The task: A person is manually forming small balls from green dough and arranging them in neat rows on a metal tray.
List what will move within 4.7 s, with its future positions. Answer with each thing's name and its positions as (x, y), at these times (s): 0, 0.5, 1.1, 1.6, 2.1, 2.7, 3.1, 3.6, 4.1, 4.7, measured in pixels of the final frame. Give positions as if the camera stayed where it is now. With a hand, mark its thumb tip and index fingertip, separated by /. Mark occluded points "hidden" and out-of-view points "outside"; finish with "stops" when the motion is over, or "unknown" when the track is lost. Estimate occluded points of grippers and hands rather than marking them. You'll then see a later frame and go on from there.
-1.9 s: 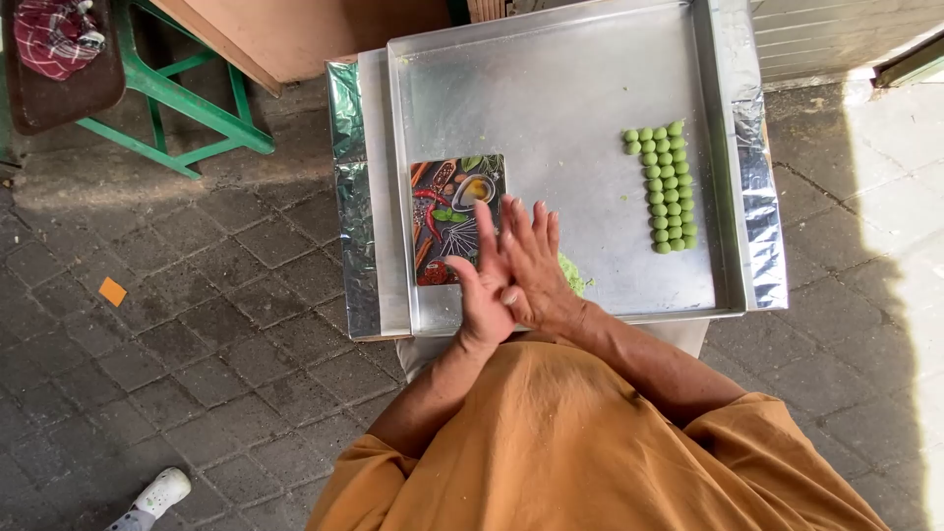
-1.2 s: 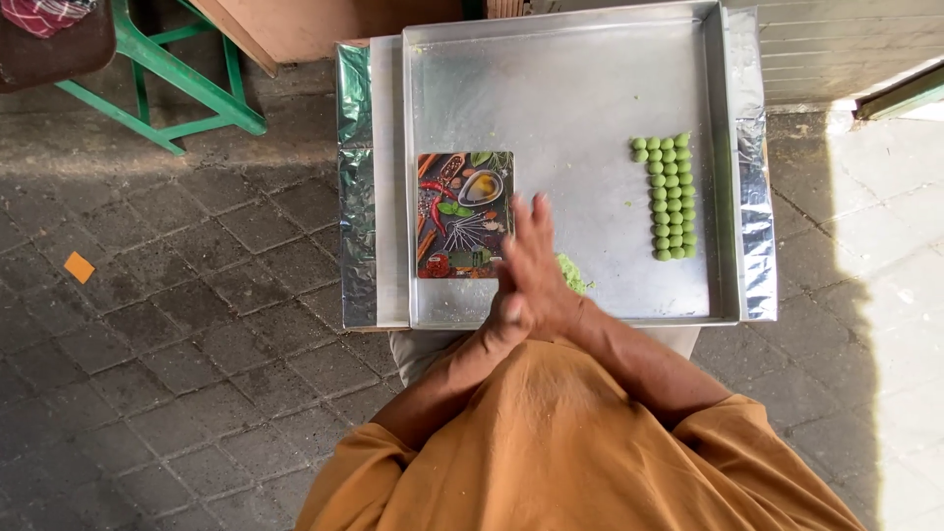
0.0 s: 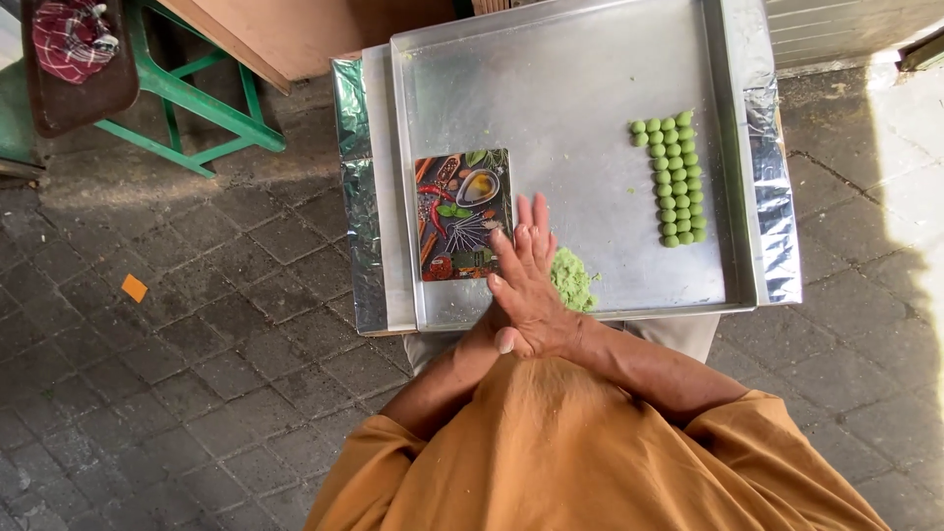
left hand: (499, 313)/(504, 215) (460, 279)/(492, 206) (440, 263)/(474, 202) (441, 259)/(473, 190) (469, 293)/(476, 212) (478, 318)/(486, 252) (468, 277)/(485, 216) (458, 255)/(505, 211) (465, 231)/(514, 199) (456, 219)/(515, 184)
right hand: (506, 317)/(495, 241) (500, 325)/(484, 246) (487, 294)/(480, 220) (506, 288)/(501, 220) (499, 313)/(495, 234) (500, 296)/(492, 221) (485, 307)/(471, 232) (482, 322)/(459, 250) (506, 294)/(496, 224) (522, 273)/(523, 247)

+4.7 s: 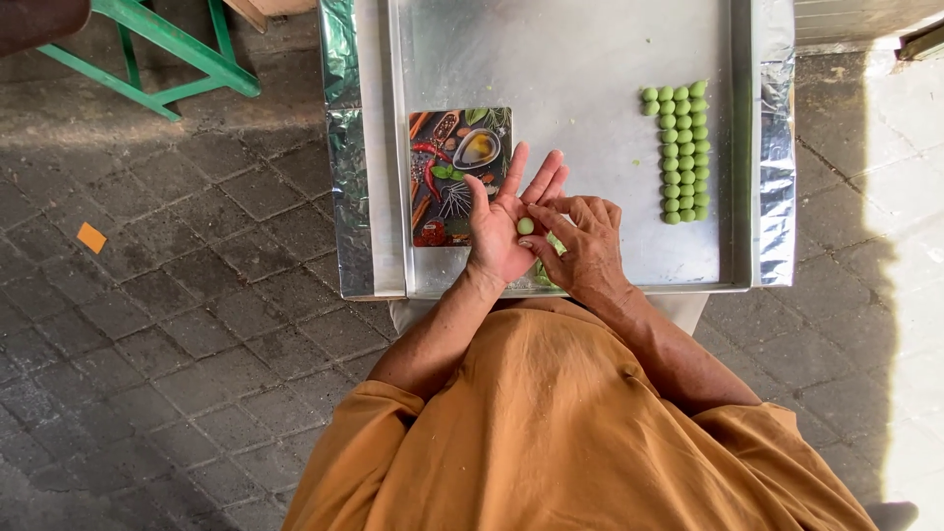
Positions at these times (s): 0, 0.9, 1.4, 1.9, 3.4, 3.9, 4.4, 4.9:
small green dough ball: (525, 226) (654, 123) (649, 117) stops
small piece of green dough: hidden hidden hidden hidden hidden (587, 242) (549, 233) (462, 162)
left hand: (457, 176)/(523, 142) (462, 211)/(502, 179) (471, 215)/(510, 186) (532, 234)/(541, 207) (574, 262)/(567, 243) (578, 263)/(567, 242) (549, 239)/(550, 229) (454, 164)/(456, 160)
right hand: (524, 239)/(529, 211) (655, 133)/(665, 122) (688, 125)/(664, 112) (667, 146)/(648, 131) (578, 250)/(570, 234) (590, 251)/(586, 239) (552, 231)/(552, 228) (586, 209)/(581, 209)

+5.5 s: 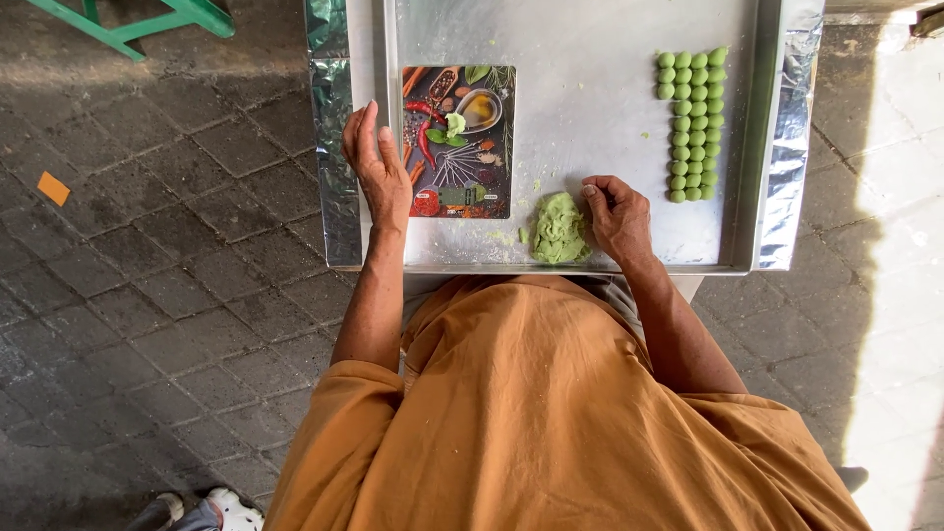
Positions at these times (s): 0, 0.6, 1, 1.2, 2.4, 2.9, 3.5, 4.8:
small piece of green dough: (454, 124) (454, 124) (454, 124) (455, 125) (556, 215) (550, 224) (555, 243) (554, 241)
left hand: (384, 132)/(374, 104) (397, 131)/(389, 105) (431, 127)/(418, 100) (467, 138)/(450, 101) (553, 213)/(553, 212) (547, 222)/(548, 204) (552, 248)/(555, 219) (545, 228)/(550, 233)
right hand: (592, 186)/(585, 186) (590, 188)/(585, 185) (590, 187)/(584, 185) (593, 186)/(586, 183) (562, 212)/(561, 206) (546, 226)/(542, 214) (551, 249)/(543, 245) (554, 238)/(551, 234)

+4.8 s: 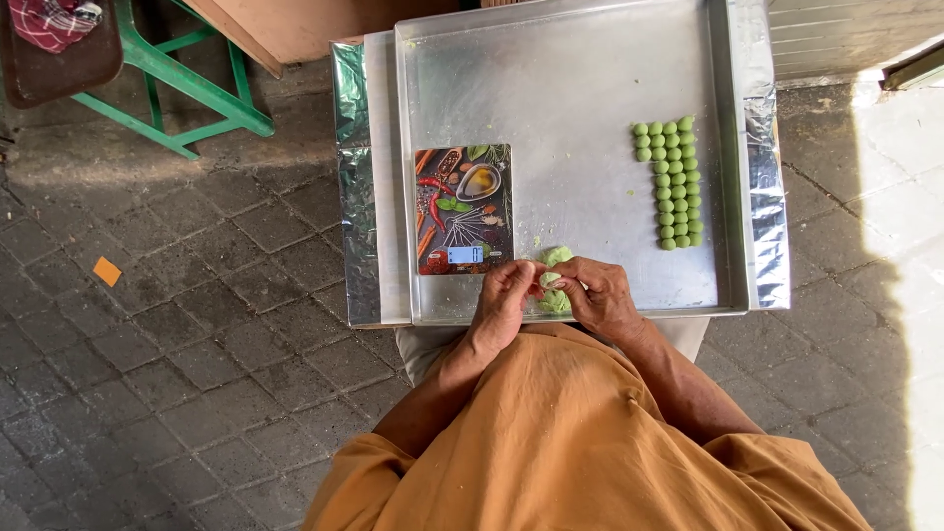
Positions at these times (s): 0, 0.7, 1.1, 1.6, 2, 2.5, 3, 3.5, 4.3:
left hand: (540, 269)/(546, 274) (538, 259)/(545, 266) (532, 256)/(542, 261) (544, 262)/(548, 277) (567, 282)/(567, 251) (551, 269)/(548, 283) (536, 262)/(545, 260) (536, 267)/(543, 259) (546, 275)/(551, 275)
right hand: (549, 277)/(546, 274) (554, 269)/(551, 266) (537, 279)/(544, 257) (555, 272)/(552, 266) (567, 266)/(563, 285) (537, 285)/(538, 265) (543, 274)/(543, 277) (544, 274)/(544, 267) (556, 279)/(549, 269)

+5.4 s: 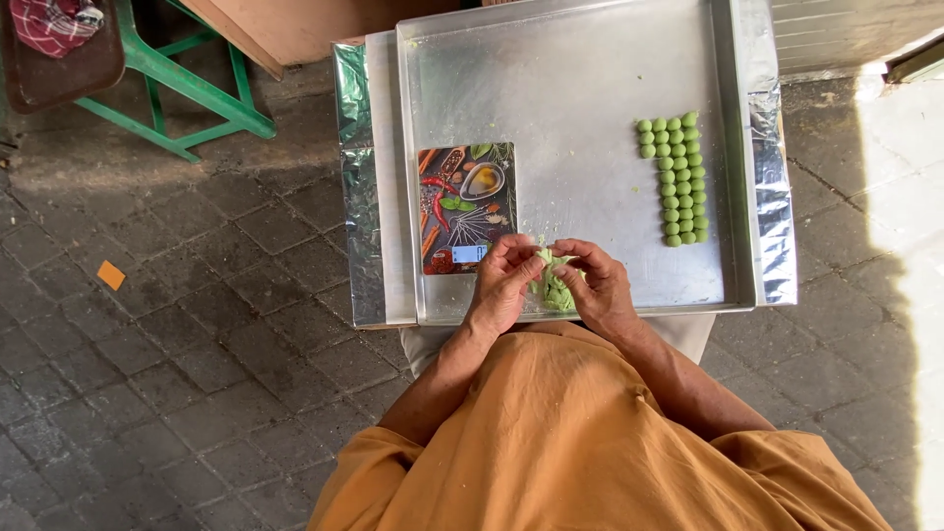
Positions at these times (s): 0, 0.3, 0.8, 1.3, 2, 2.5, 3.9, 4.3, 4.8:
small piece of green dough: (544, 257) (543, 266) (547, 278) (552, 261) (560, 273) (551, 260) (552, 266) (548, 265) (539, 265)
left hand: (541, 260)/(538, 248) (543, 266)/(544, 252) (547, 278)/(542, 258) (550, 263)/(552, 248) (548, 266)/(550, 269) (546, 262)/(544, 257) (546, 260)/(558, 251) (541, 263)/(551, 262) (539, 251)/(554, 247)
right hand: (557, 262)/(558, 242) (551, 268)/(560, 239) (551, 275)/(543, 275) (552, 273)/(556, 249) (558, 280)/(554, 261) (559, 262)/(552, 244) (551, 270)/(553, 251) (553, 262)/(547, 250) (538, 272)/(545, 248)

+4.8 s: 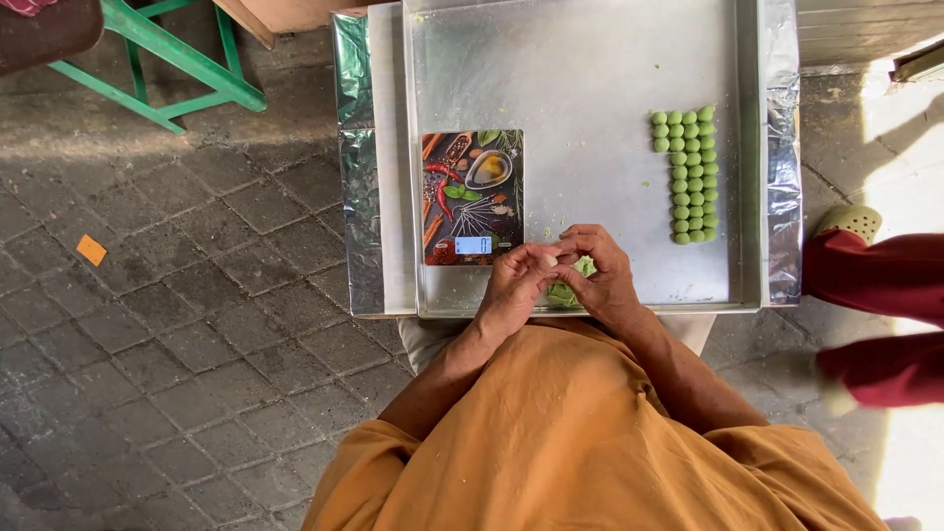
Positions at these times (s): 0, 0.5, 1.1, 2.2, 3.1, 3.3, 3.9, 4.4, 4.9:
left hand: (551, 247)/(566, 243) (528, 237)/(568, 202) (511, 233)/(554, 186) (486, 262)/(521, 185) (505, 325)/(515, 258) (493, 266)/(532, 196) (537, 304)/(525, 227) (497, 253)/(533, 187) (491, 244)/(531, 185)
right hand: (548, 267)/(557, 243) (574, 259)/(581, 188) (560, 330)/(554, 224) (540, 315)/(549, 230) (539, 322)/(550, 244) (540, 315)/(559, 227) (544, 332)/(556, 249) (554, 324)/(567, 242) (545, 292)/(564, 212)

